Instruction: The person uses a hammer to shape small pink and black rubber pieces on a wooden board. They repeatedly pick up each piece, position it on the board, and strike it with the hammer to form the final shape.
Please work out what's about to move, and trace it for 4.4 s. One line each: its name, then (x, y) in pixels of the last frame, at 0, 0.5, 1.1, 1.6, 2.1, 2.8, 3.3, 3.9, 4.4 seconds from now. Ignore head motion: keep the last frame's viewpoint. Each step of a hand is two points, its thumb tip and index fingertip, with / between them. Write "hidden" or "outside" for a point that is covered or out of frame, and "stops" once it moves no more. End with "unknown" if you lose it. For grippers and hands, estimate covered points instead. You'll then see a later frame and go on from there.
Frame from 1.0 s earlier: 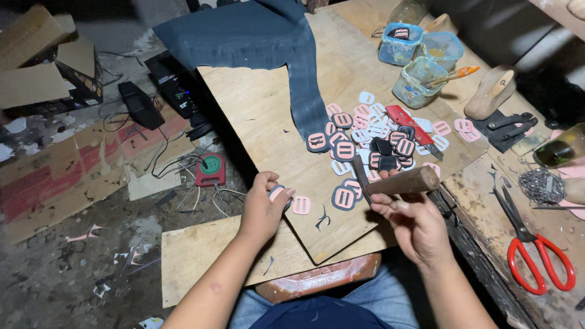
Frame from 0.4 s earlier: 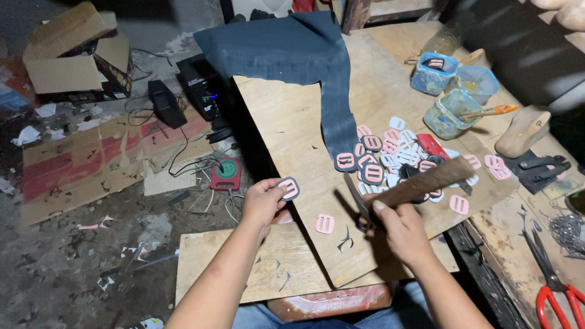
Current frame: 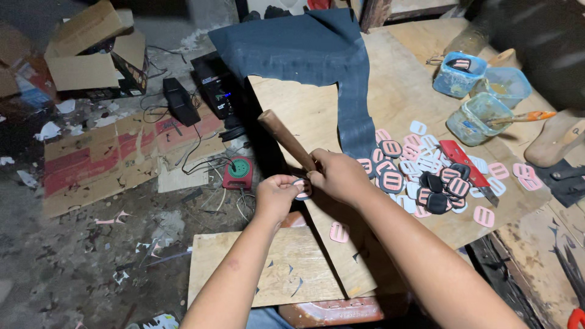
wooden-handled hammer: (295, 151) (296, 155) (297, 157) (296, 158) (298, 159) (304, 159) (307, 155) (303, 158) (302, 159)
right hand: (311, 174)/(315, 161) (312, 181)/(316, 170) (314, 182)/(315, 167) (315, 184)/(317, 170) (318, 185)/(321, 174) stops

